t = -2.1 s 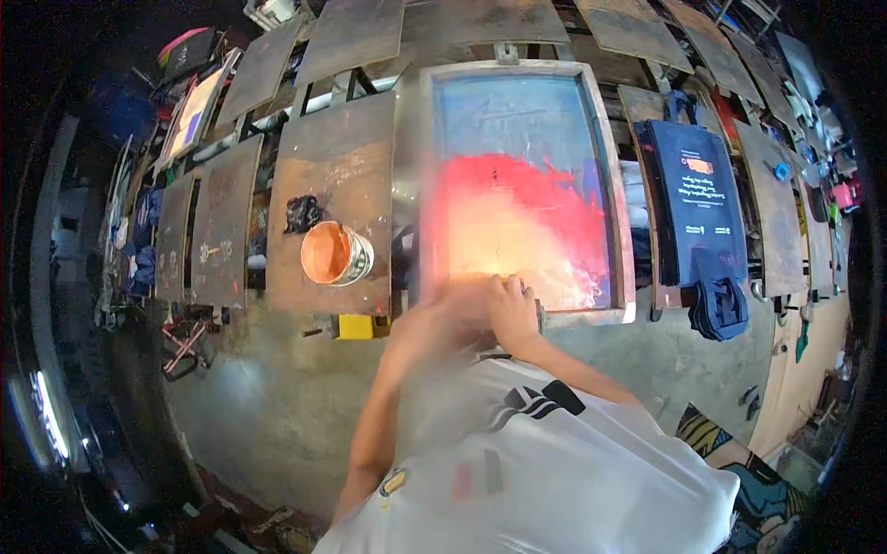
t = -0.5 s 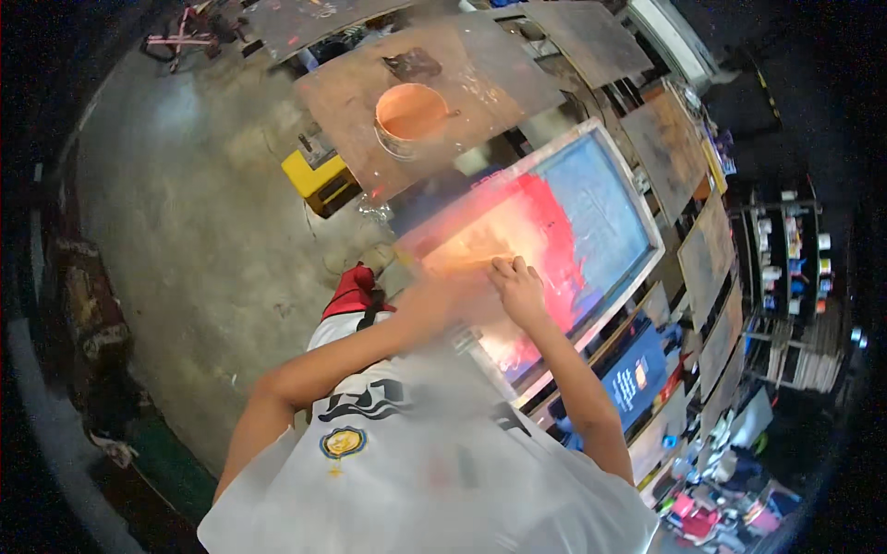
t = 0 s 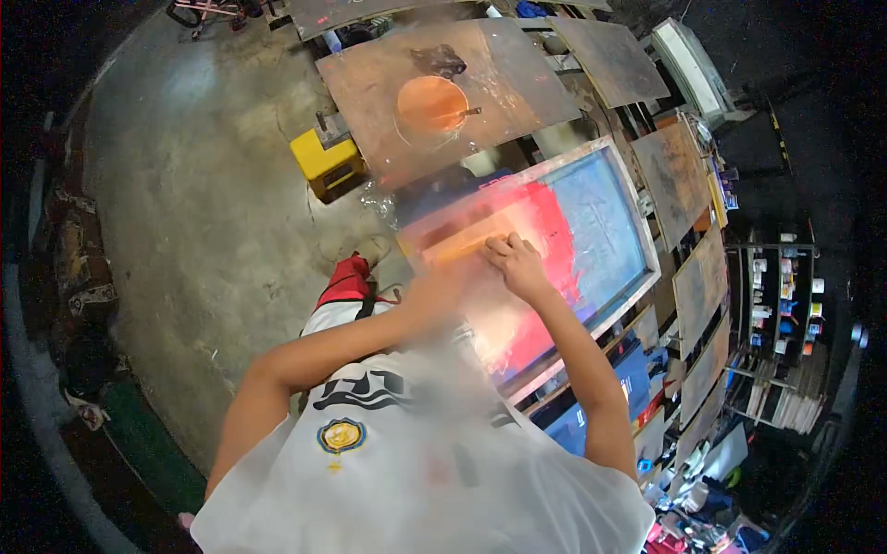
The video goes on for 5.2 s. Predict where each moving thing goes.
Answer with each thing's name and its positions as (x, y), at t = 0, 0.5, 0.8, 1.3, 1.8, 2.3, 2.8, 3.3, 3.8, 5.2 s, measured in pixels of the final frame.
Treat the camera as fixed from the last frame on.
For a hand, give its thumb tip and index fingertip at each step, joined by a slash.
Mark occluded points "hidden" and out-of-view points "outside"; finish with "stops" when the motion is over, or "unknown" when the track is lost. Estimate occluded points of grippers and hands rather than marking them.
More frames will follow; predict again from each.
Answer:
wooden squeegee: (468, 258) (451, 284) (453, 271) (452, 243) (461, 249) (457, 257) (452, 266) (455, 272) (449, 276) (468, 239)
left hand: (468, 305)/(463, 283) (426, 289)/(440, 273) (429, 257)/(457, 248) (430, 219)/(460, 219) (451, 221)/(474, 224) (421, 242)/(447, 236) (415, 263)/(441, 252) (420, 274)/(446, 257) (437, 253)/(451, 241) (448, 233)/(467, 215)
right hand: (502, 265)/(485, 250) (478, 300)/(476, 285) (460, 292)/(467, 289) (449, 270)/(457, 269) (468, 279)/(469, 273) (459, 284)/(468, 271) (462, 291)/(468, 282) (468, 289)/(476, 279) (472, 300)/(477, 293) (472, 274)/(481, 265)

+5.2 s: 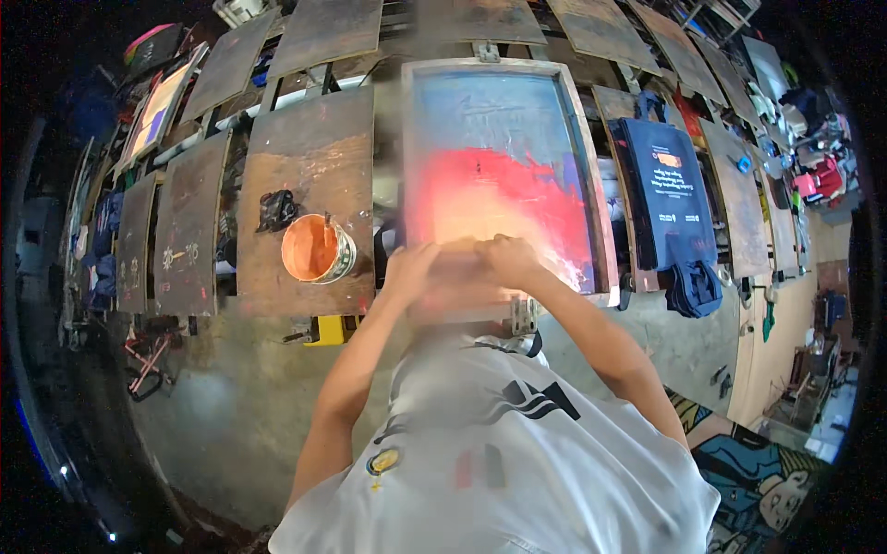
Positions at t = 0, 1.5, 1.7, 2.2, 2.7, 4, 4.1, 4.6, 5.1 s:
wooden squeegee: (457, 259) (452, 257) (445, 246) (526, 262) (483, 208) (453, 200) (444, 217) (438, 246) (508, 205)
left hand: (445, 276)/(436, 252) (446, 274)/(430, 253) (438, 265)/(423, 249) (526, 271)/(528, 247) (464, 189)/(480, 176) (442, 207)/(432, 180) (433, 229)/(418, 203) (437, 261)/(412, 243) (490, 205)/(502, 175)
right hand: (490, 269)/(486, 256) (475, 253)/(474, 239) (466, 244)/(461, 234) (537, 280)/(546, 263) (503, 234)/(510, 222) (479, 206)/(479, 187) (469, 216)/(463, 195) (469, 242)/(450, 223) (517, 230)/(534, 213)

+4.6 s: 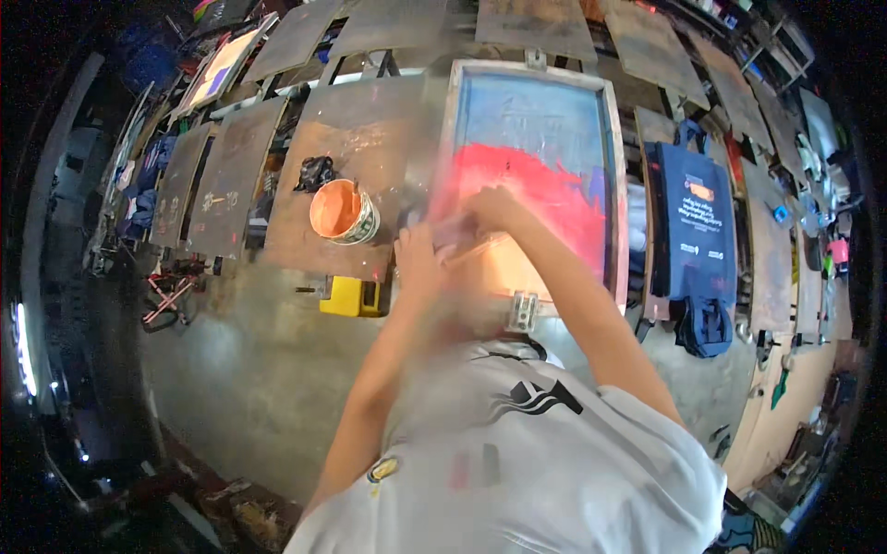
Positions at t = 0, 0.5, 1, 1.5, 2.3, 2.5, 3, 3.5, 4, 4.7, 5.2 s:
wooden squeegee: (453, 233) (526, 207) (573, 249) (514, 213) (579, 240) (565, 216) (491, 192) (500, 210) (583, 257) (509, 207) (569, 245)
left hand: (449, 245)/(429, 223) (509, 204)/(525, 177) (557, 237)/(578, 230) (497, 214)/(510, 189) (573, 232)/(586, 228) (552, 211)/(571, 196) (478, 196)/(468, 171) (483, 212)/(484, 183) (565, 248)/(585, 236) (492, 202)/(500, 180) (552, 243)/(569, 231)
right hand: (484, 235)/(470, 214) (530, 232)/(550, 219) (557, 271)/(583, 272) (521, 232)/(542, 222) (563, 263)/(588, 266) (556, 236)/(581, 236) (499, 209)/(514, 186) (509, 236)/(524, 215) (570, 282)/(598, 277) (507, 230)/(532, 217) (554, 275)/(581, 264)

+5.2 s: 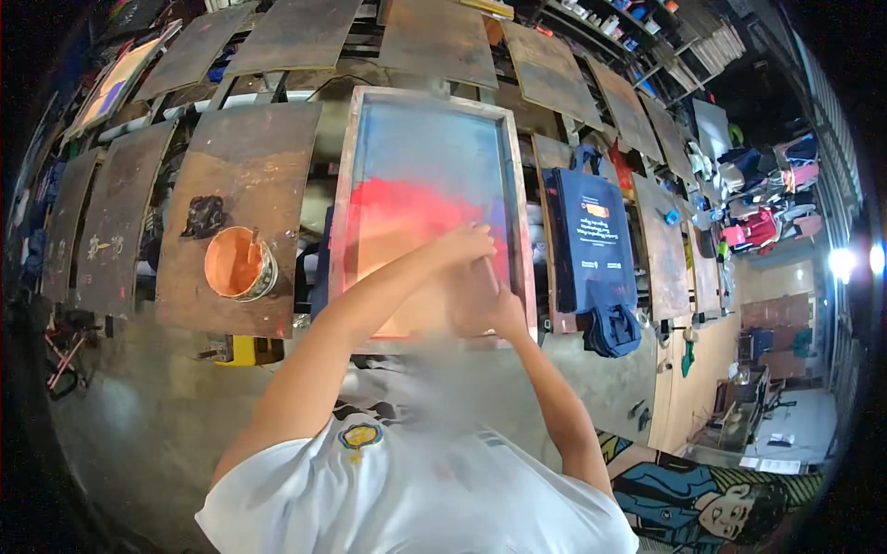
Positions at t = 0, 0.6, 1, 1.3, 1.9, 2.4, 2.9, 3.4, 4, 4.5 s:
wooden squeegee: (482, 274) (443, 270) (439, 256) (391, 247) (376, 272) (420, 226) (373, 216) (370, 244) (392, 268) (390, 274)
left hand: (464, 273)/(481, 260) (423, 266)/(445, 246) (420, 257)/(439, 233) (378, 251)/(367, 220) (372, 282)/(348, 263) (400, 227)/(406, 197) (358, 224)/(347, 193) (368, 255)/(346, 229) (386, 278)/(368, 250) (388, 286)/(369, 259)
right hand: (470, 306)/(495, 291) (440, 301)/(464, 288) (437, 282)/(466, 265) (407, 258)/(412, 230) (402, 278)/(387, 249) (437, 248)/(448, 227) (394, 226)/(397, 200) (393, 252)/(391, 225) (417, 275)/(414, 248) (415, 279)/(412, 254)

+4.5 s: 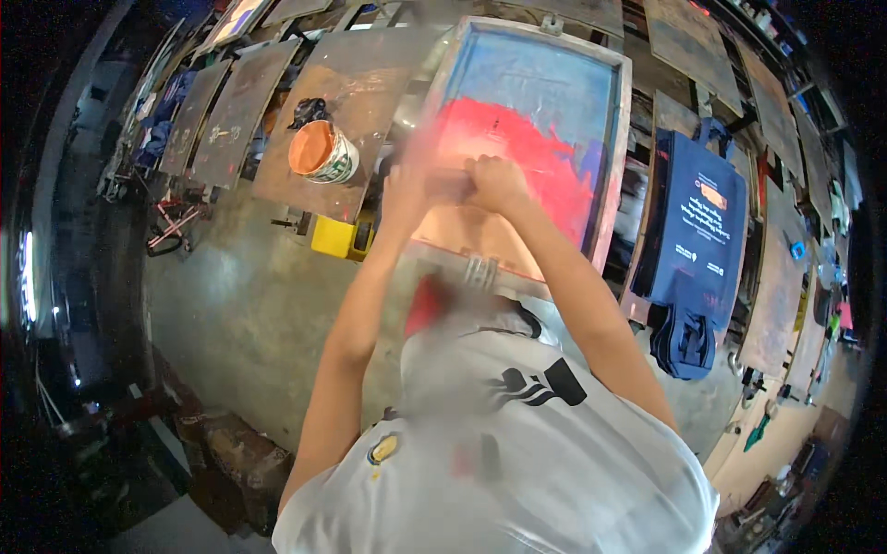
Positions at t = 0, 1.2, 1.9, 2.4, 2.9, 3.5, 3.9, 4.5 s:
wooden squeegee: (448, 187) (463, 179) (502, 211) (474, 180) (451, 202) (436, 197) (443, 197) (429, 239)
left hand: (443, 197)/(429, 168) (445, 179)/(470, 152) (496, 199)/(520, 188) (487, 155)/(497, 152) (441, 207)/(440, 176) (426, 199)/(431, 171) (432, 200)/(437, 177) (399, 241)/(404, 225)
right hand: (473, 198)/(476, 175) (456, 204)/(485, 199) (478, 225)/(510, 239) (458, 194)/(481, 204) (458, 222)/(479, 201) (447, 225)/(456, 196) (458, 216)/(466, 204) (450, 248)/(453, 242)

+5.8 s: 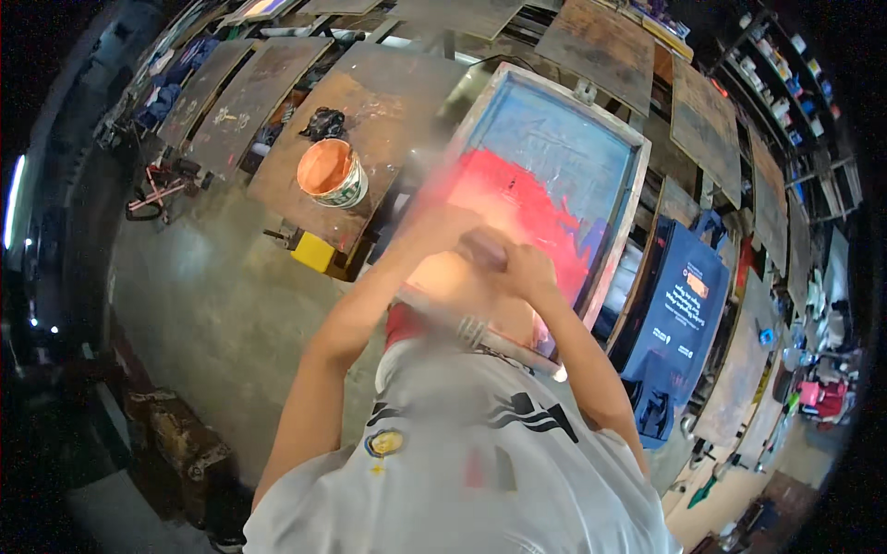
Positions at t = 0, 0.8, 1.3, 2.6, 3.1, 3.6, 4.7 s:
wooden squeegee: (482, 251) (469, 258) (456, 248) (438, 291) (438, 274) (447, 245) (429, 287)
left hand: (479, 252)/(475, 224) (459, 267)/(452, 239) (441, 257)/(439, 228) (423, 294)/(429, 274) (412, 265)/(416, 250) (424, 241)/(431, 222) (398, 274)/(407, 260)
right hand: (494, 278)/(507, 255) (489, 273)/(498, 256) (469, 271)/(479, 251) (466, 304)/(472, 297) (465, 290)/(469, 277) (474, 267)/(475, 254) (454, 297)/(454, 292)

